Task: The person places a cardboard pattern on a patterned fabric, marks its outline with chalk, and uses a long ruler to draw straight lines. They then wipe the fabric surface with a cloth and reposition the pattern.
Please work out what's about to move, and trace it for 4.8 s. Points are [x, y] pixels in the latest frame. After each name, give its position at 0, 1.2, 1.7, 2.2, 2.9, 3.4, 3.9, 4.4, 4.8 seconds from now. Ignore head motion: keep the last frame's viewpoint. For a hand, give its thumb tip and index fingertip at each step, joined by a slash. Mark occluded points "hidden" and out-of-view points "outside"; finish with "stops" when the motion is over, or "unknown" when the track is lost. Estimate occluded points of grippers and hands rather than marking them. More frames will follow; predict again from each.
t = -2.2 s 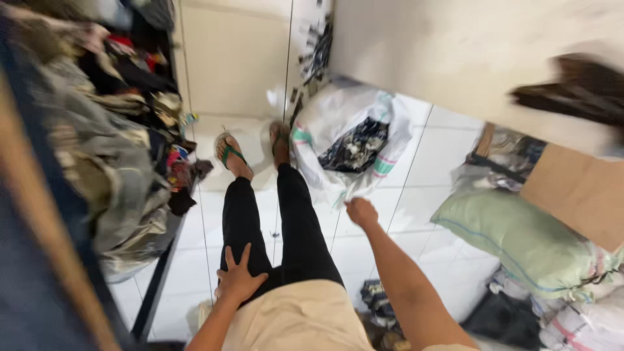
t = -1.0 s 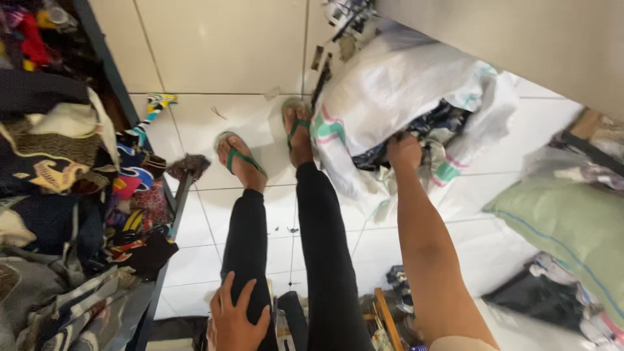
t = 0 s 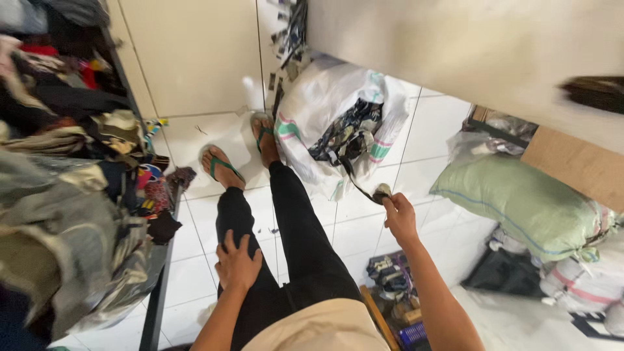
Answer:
patterned cloth scrap: [378, 193] outside outside outside outside outside outside outside outside
left hand: [261, 252]/[247, 233] outside outside outside outside outside outside outside outside
right hand: [382, 201]/[384, 206] [271, 348]/[205, 329] outside outside outside outside outside outside outside

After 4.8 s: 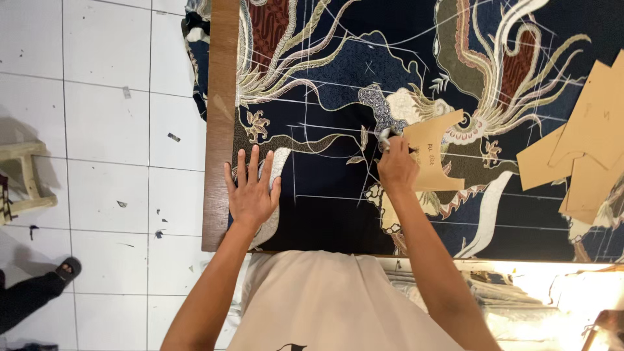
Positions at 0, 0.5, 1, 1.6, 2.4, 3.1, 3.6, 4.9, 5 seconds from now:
patterned cloth scrap: [385, 138] [362, 168] [323, 185] [369, 185] [295, 156] [318, 196] [340, 195] [362, 275] hidden
right hand: [371, 151]/[369, 148] [367, 180]/[358, 172] [312, 203]/[308, 197] [356, 194]/[353, 191] [298, 169]/[292, 166] [318, 196]/[312, 188] [339, 190]/[340, 179] [370, 278]/[369, 266] [374, 302]/[376, 294]

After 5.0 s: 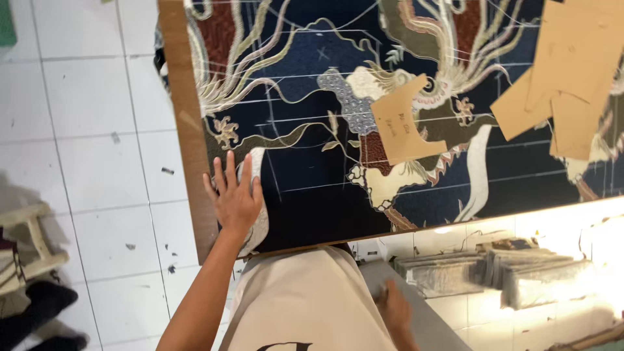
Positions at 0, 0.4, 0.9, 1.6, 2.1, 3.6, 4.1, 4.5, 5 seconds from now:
small U-notched cardboard pattern: [401, 124] [401, 124] [397, 122] [363, 150] [329, 189] [316, 151] [320, 151] [323, 151] [257, 160]
white tailor's chalk: hidden [402, 261] [272, 271] hidden hidden hidden hidden hidden hidden
left hand: [255, 178]/[248, 155] [273, 198]/[271, 178] [287, 254]/[285, 241] [305, 221]/[306, 212] [293, 218]/[285, 204] unknown
right hand: [383, 286]/[384, 278] [395, 266]/[396, 274] [404, 147]/[425, 128] [389, 140]/[399, 134] [364, 177]/[365, 180] [337, 197]/[335, 192] unknown

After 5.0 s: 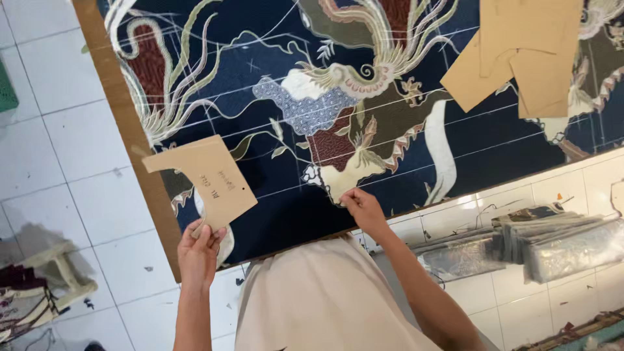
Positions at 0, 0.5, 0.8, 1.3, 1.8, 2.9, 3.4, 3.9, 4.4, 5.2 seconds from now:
small U-notched cardboard pattern: [212, 179] [283, 186] [293, 177] [297, 173] [295, 171] [297, 166] [297, 165] [297, 166] [297, 166] [305, 170]
white tailor's chalk: hidden hidden hidden hidden hidden [366, 174] [362, 173] [344, 165] [310, 131] [243, 133]
left hand: [206, 227]/[205, 222] [268, 225]/[270, 219] [281, 214]/[283, 209] [278, 213]/[277, 208] [279, 211]/[277, 206] [306, 204]/[302, 165] [307, 202]/[302, 165] [306, 204]/[303, 165] [305, 206]/[302, 164] [306, 205]/[304, 171]
right hand: [342, 197]/[341, 202] [331, 194]/[331, 200] [324, 193]/[327, 196] [325, 190]/[329, 194] [325, 189]/[331, 193] [367, 174]/[365, 167] [362, 174]/[362, 167] [343, 167]/[344, 158] [311, 133]/[310, 129] [243, 132]/[243, 130]

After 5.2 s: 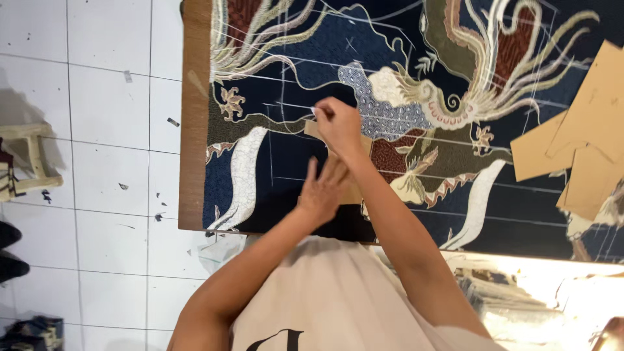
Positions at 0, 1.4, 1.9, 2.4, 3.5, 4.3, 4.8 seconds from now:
small U-notched cardboard pattern: [351, 171] [345, 158] [347, 153] [333, 148] [342, 147] [347, 156] [345, 157]
white tailor's chalk: [315, 110] [334, 173] [329, 176] [330, 155] hidden hidden [271, 202]
left hand: [337, 204]/[350, 171] [366, 218]/[362, 190] [362, 215]/[361, 197] [363, 216]/[364, 191] [364, 218]/[366, 190] [363, 217]/[367, 191] [365, 215]/[368, 185]
right hand: [315, 110]/[315, 107] [336, 174]/[336, 168] [327, 178]/[331, 172] [330, 155]/[335, 145] [340, 174]/[331, 170] [323, 199]/[323, 198] [274, 206]/[273, 200]

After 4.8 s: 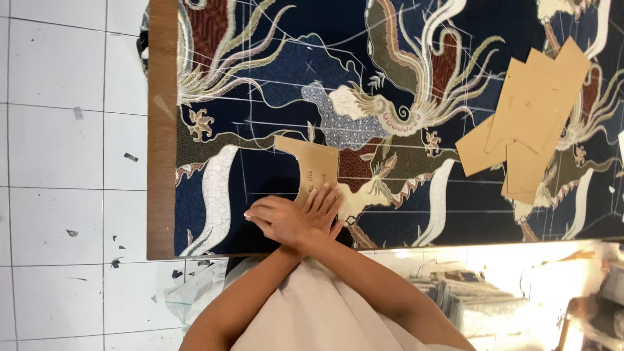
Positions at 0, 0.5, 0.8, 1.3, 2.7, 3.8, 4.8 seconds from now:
small U-notched cardboard pattern: [315, 169] [316, 173] [316, 172] [315, 172] [316, 172] [320, 182] [246, 235]
white tailor's chalk: [248, 215] [289, 209] [285, 211] [286, 211] hidden [376, 220] hidden
left hand: [340, 221]/[339, 192] [330, 238]/[329, 210] [333, 239]/[330, 206] [330, 239]/[333, 208] [296, 207]/[303, 201] [311, 176]/[310, 145] [197, 212]/[201, 198]
right hand: [252, 219]/[250, 214] [291, 210]/[290, 203] [286, 213]/[286, 208] [288, 215]/[288, 204] [297, 225]/[292, 220] [377, 224]/[376, 219] [281, 260]/[281, 261]

